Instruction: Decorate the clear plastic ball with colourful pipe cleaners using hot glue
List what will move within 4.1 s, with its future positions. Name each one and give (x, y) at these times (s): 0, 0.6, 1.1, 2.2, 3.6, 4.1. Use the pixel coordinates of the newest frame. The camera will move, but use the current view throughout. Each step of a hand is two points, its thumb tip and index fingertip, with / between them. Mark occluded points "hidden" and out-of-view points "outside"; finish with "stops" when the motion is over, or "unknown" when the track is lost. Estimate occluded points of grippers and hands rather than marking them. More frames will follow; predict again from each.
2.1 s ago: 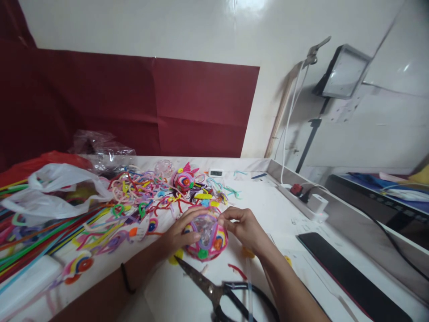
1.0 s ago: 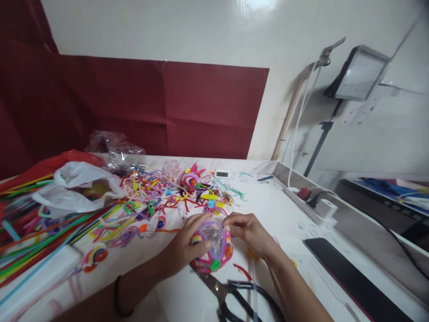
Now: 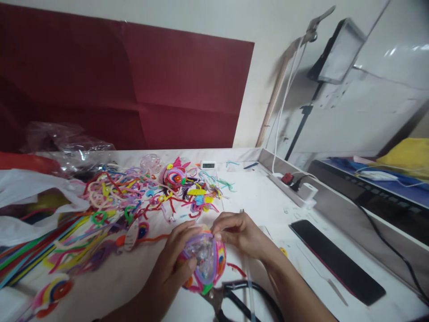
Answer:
left hand: (191, 256)/(199, 232) (191, 261)/(197, 234) (191, 261)/(198, 235) (192, 264)/(189, 222) (197, 263)/(192, 223) (204, 263)/(195, 228)
right hand: (213, 237)/(211, 239) (214, 239)/(212, 240) (216, 240)/(213, 238) (200, 274)/(195, 239) (210, 279)/(207, 242) (208, 279)/(205, 245)

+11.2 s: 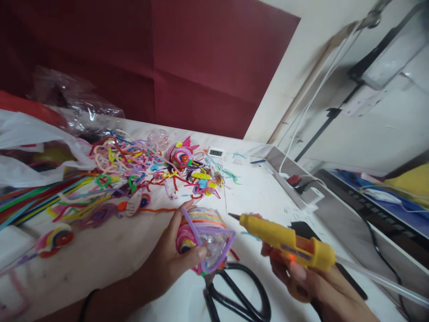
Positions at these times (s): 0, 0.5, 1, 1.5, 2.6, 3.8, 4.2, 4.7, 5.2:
plastic ball decorated with pipe cleaners: (204, 241) (203, 241) (199, 245) (202, 245) (201, 251) (201, 245) (207, 241) (209, 241) (205, 237)
yellow hot glue gun: (250, 229) (249, 224) (263, 233) stops
left hand: (203, 247)/(192, 204) (203, 246)/(190, 202) (203, 247)/(192, 201) (203, 249)/(189, 201) (201, 244)/(207, 211) (199, 243)/(206, 214) (198, 240)/(204, 216) (202, 237)/(202, 214) (195, 230)/(195, 208)

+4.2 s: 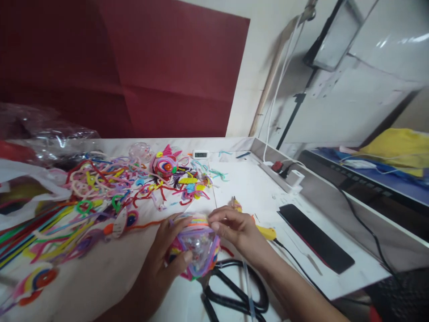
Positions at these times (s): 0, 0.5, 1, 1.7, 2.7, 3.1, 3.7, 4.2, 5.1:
left hand: (187, 247)/(190, 222) (189, 244)/(188, 220) (182, 239)/(182, 216) (179, 233)/(178, 214) (178, 242)/(179, 218) (176, 245)/(177, 219) (181, 246)/(183, 219) (181, 245)/(185, 218) (184, 244)/(186, 219)
right hand: (210, 224)/(208, 224) (210, 225)/(210, 226) (205, 222)/(206, 223) (202, 218)/(201, 219) (209, 223)/(209, 227) (208, 227)/(209, 234) (204, 229)/(205, 234) stops

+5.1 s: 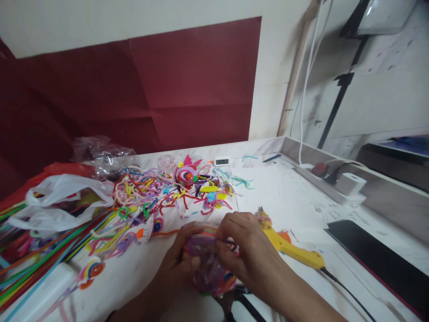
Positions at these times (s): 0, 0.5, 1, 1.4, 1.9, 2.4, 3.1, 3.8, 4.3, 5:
plastic ball decorated with pipe cleaners: (210, 263) (210, 264) (208, 263) (211, 262) (210, 263) (209, 262) (208, 255) (208, 251) stops
left hand: (199, 257)/(203, 229) (199, 258)/(203, 231) (198, 255)/(203, 230) (198, 258)/(202, 231) (198, 257)/(201, 231) (197, 254)/(201, 229) (195, 250)/(198, 227) (194, 245)/(195, 225) (192, 243)/(193, 224) (194, 242)/(194, 221)
right hand: (223, 242)/(221, 248) (223, 242)/(219, 248) (218, 238)/(215, 248) (222, 242)/(219, 253) (221, 246)/(216, 245) (217, 241)/(213, 243) (214, 237)/(213, 237) (212, 232)/(217, 232) (215, 229)/(219, 232) (219, 250)/(216, 220)

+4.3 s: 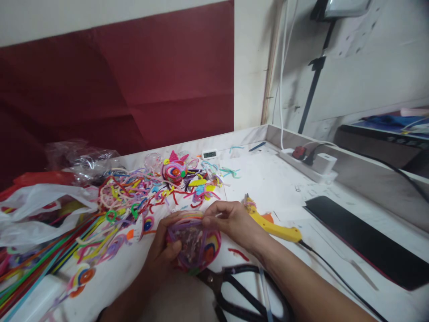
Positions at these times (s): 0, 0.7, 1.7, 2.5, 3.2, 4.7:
left hand: (179, 237)/(180, 219) (179, 236)/(181, 217) (185, 245)/(162, 203) (169, 235)/(163, 205) (186, 243)/(173, 215) (196, 261)/(170, 224)
right hand: (198, 221)/(204, 223) (204, 240)/(200, 213) (196, 263)/(199, 216) (184, 265)/(200, 209) (196, 266)/(204, 221) (203, 277)/(201, 225)

